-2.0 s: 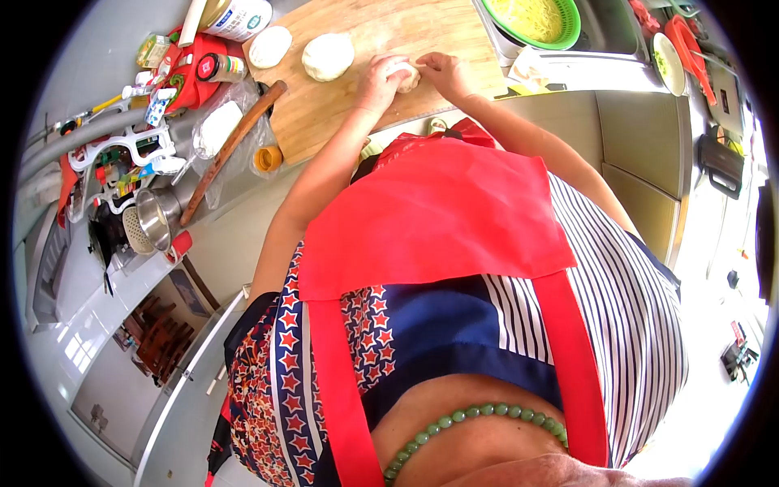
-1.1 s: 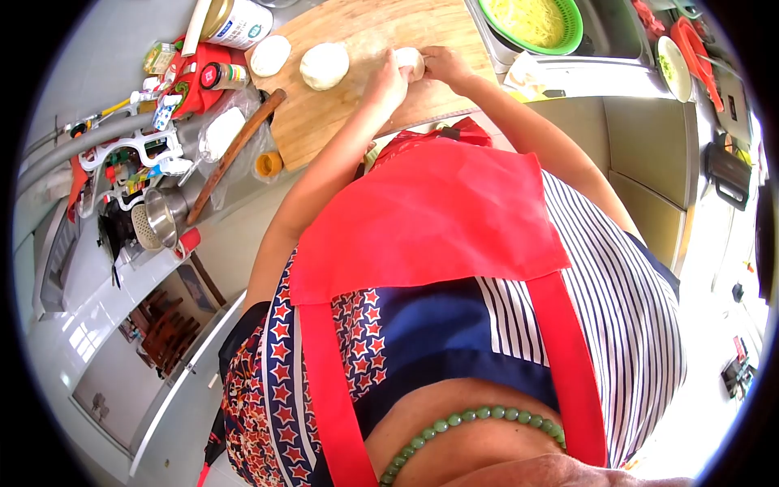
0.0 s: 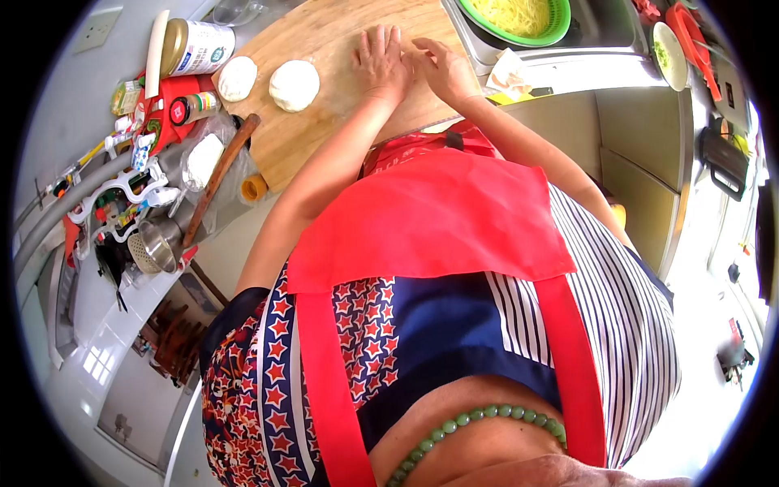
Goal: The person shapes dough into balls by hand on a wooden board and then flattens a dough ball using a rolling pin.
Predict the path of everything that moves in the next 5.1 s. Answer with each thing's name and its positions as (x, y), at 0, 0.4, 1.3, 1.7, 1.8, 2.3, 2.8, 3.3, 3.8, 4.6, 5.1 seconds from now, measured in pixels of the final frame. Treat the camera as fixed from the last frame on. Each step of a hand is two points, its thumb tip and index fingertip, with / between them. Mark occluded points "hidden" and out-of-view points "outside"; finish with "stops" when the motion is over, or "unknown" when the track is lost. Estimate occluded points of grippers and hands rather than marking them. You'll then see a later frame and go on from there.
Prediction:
white dough piece: hidden hidden hidden (386, 75) (382, 76) (349, 107) (218, 167) (202, 193) (198, 187) (356, 76) (369, 69)
left hand: (408, 55)/(395, 28) (408, 50)/(399, 19) (406, 76)/(395, 40) (368, 96)/(369, 94) (381, 94)/(383, 92) (333, 116)/(335, 110) (207, 182)/(210, 164) (195, 205)/(197, 190) (190, 201)/(193, 183) (343, 71)/(340, 64) (357, 64)/(346, 65)
right hand: (420, 56)/(417, 43) (392, 53)/(393, 33) (365, 86)/(361, 55) (384, 57)/(387, 37) (382, 72)/(388, 52) (348, 103)/(357, 83) (202, 152)/(202, 147) (195, 180)/(189, 175) (191, 167)/(190, 164) (368, 56)/(367, 46) (377, 63)/(380, 48)

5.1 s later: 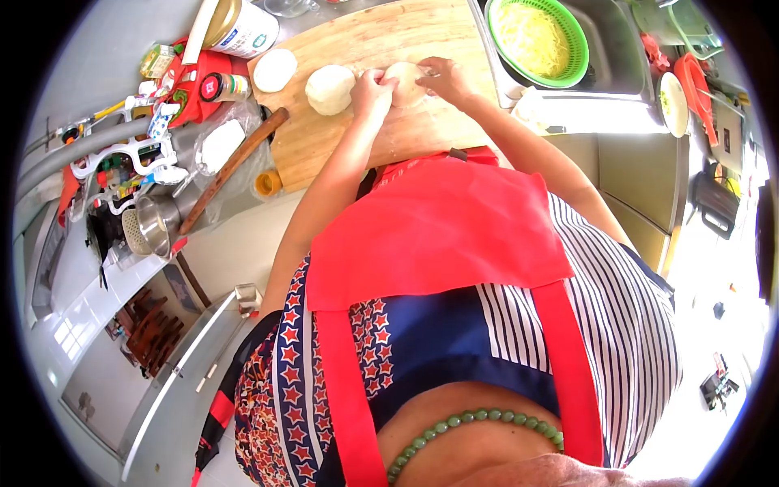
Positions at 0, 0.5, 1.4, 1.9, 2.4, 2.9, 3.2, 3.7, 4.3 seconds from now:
white dough piece: (405, 85) (402, 83) (396, 79) (401, 82) (407, 84) (419, 91) (423, 97) (419, 93) (415, 88)
left hand: (396, 78)/(384, 77) (433, 79)/(417, 52) (393, 98)/(368, 71) (416, 122)/(387, 76) (403, 108)/(377, 76) (401, 88)/(388, 81) (421, 71)/(406, 47) (437, 96)/(422, 59) (358, 86)/(352, 61)
right hand: (415, 81)/(419, 68) (394, 98)/(380, 72) (392, 100)/(378, 76) (390, 108)/(380, 79) (405, 83)/(404, 56) (420, 87)/(439, 76) (424, 93)/(420, 68) (404, 105)/(396, 72) (421, 86)/(420, 64)

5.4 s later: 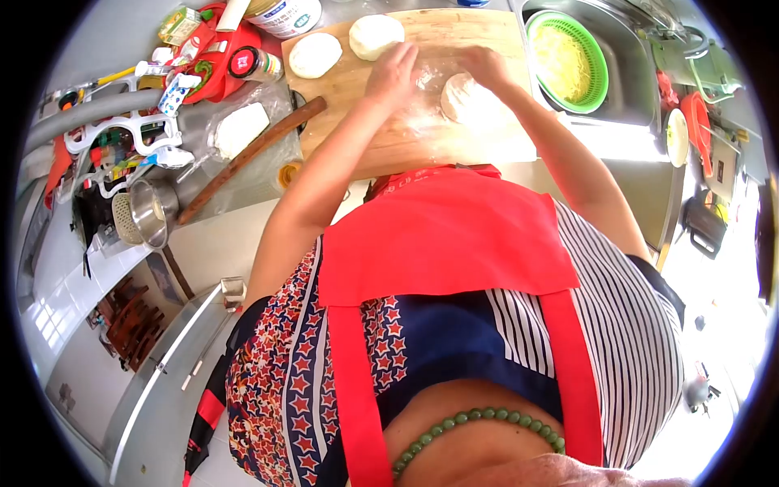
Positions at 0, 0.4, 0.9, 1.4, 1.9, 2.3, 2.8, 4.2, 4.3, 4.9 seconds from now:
white dough piece: (467, 99) (454, 110) (439, 106) stops
long wooden rolling pin: (246, 155) (246, 155) (246, 155) (246, 155) (237, 161) (247, 168) (359, 111) (323, 150) (326, 150) (336, 143)
small yellow cup: (290, 174) (290, 174) (290, 174) (290, 174) (290, 174) (284, 188) (279, 200) (275, 189) (272, 192) (243, 201)
left hand: (418, 73)/(417, 47) (422, 139)/(425, 102) (447, 143)/(439, 103) (343, 175)/(339, 155) (266, 215)/(258, 205) (290, 200)/(281, 188) (341, 180)/(340, 173) (295, 186)/(273, 171) (291, 191)/(269, 175) (256, 192)/(234, 191)
right hand: (453, 62)/(459, 54) (454, 110)/(463, 88) (444, 116)/(440, 84) (339, 125)/(323, 108) (280, 134)/(267, 127) (309, 144)/(294, 135) (489, 163)/(484, 148) (442, 164)/(431, 148) (445, 163)/(433, 147) (456, 161)/(444, 145)

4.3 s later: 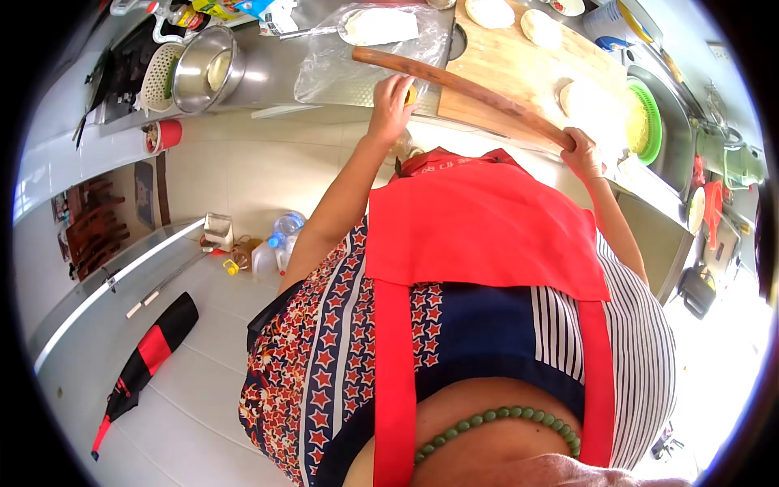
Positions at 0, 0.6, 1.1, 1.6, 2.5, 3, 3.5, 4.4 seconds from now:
white dough piece: (581, 100) (581, 100) (581, 100) (581, 100) (581, 100) (581, 100) (581, 100) (596, 91)
long wooden rolling pin: (470, 89) (479, 88) (501, 103) (563, 127) (574, 131) (584, 115) (582, 102) (601, 134)
small yellow cup: (409, 94) (367, 86) (333, 79) (306, 74) stops
left hand: (415, 108)/(411, 78) (386, 86)/(354, 75) (339, 61)/(318, 45) (584, 99)/(588, 89) (554, 93)/(548, 75) (571, 79)/(574, 54) (573, 71)/(576, 46) (593, 90)/(598, 81)
right hand: (568, 148)/(564, 132) (575, 152)/(571, 135) (581, 167)/(579, 151) (609, 194)/(610, 180) (616, 175)/(632, 158) (621, 142)/(630, 131) (610, 105)/(622, 97) (615, 144)/(619, 129)

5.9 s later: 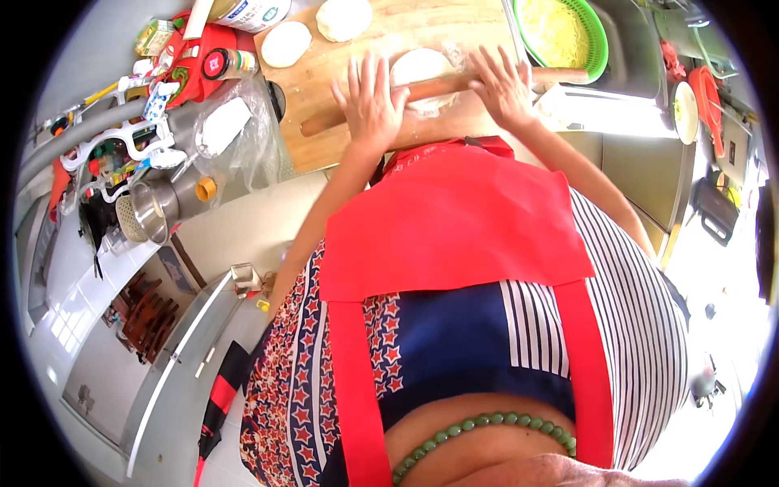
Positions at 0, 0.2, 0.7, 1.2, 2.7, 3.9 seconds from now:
white dough piece: (422, 79) (422, 79) (424, 67) (434, 91) stops
long wooden rolling pin: (443, 85) (444, 79) (445, 51) (453, 112) (459, 88) (456, 89)
left hand: (404, 88)/(387, 59) (405, 79)/(388, 50) (416, 44)/(406, 27) (400, 117)/(381, 93) (397, 105)/(411, 92) (391, 108)/(403, 96)
right hand: (473, 81)/(474, 52) (467, 72)/(473, 46) (455, 53)/(452, 22) (483, 121)/(481, 98) (474, 92)/(475, 73) (473, 92)/(475, 72)

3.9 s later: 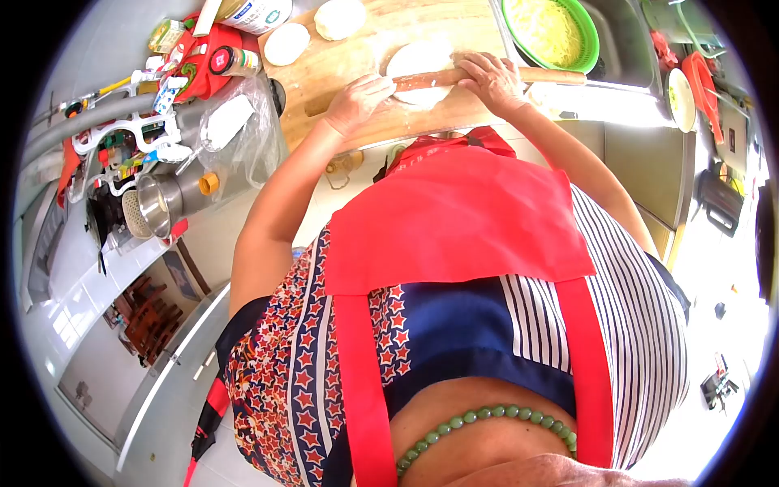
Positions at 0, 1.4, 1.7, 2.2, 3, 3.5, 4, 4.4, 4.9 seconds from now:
long wooden rolling pin: (444, 78) (447, 75) (445, 79) (445, 53) (440, 100) (443, 64) (441, 54) (443, 48) (435, 110)
left hand: (383, 98)/(394, 86) (423, 94)/(436, 86) (399, 96)/(388, 68) (399, 31)/(391, 8) (391, 92)/(379, 69) (397, 30)/(385, 4) (396, 39)/(384, 13) (403, 40)/(395, 32) (385, 110)/(371, 89)
right hand: (461, 81)/(463, 63) (462, 79)/(461, 59) (464, 84)/(466, 67) (456, 29)/(459, 14) (464, 106)/(468, 77) (466, 41)/(469, 22) (461, 42)/(472, 21) (476, 55)/(469, 33) (469, 117)/(469, 89)

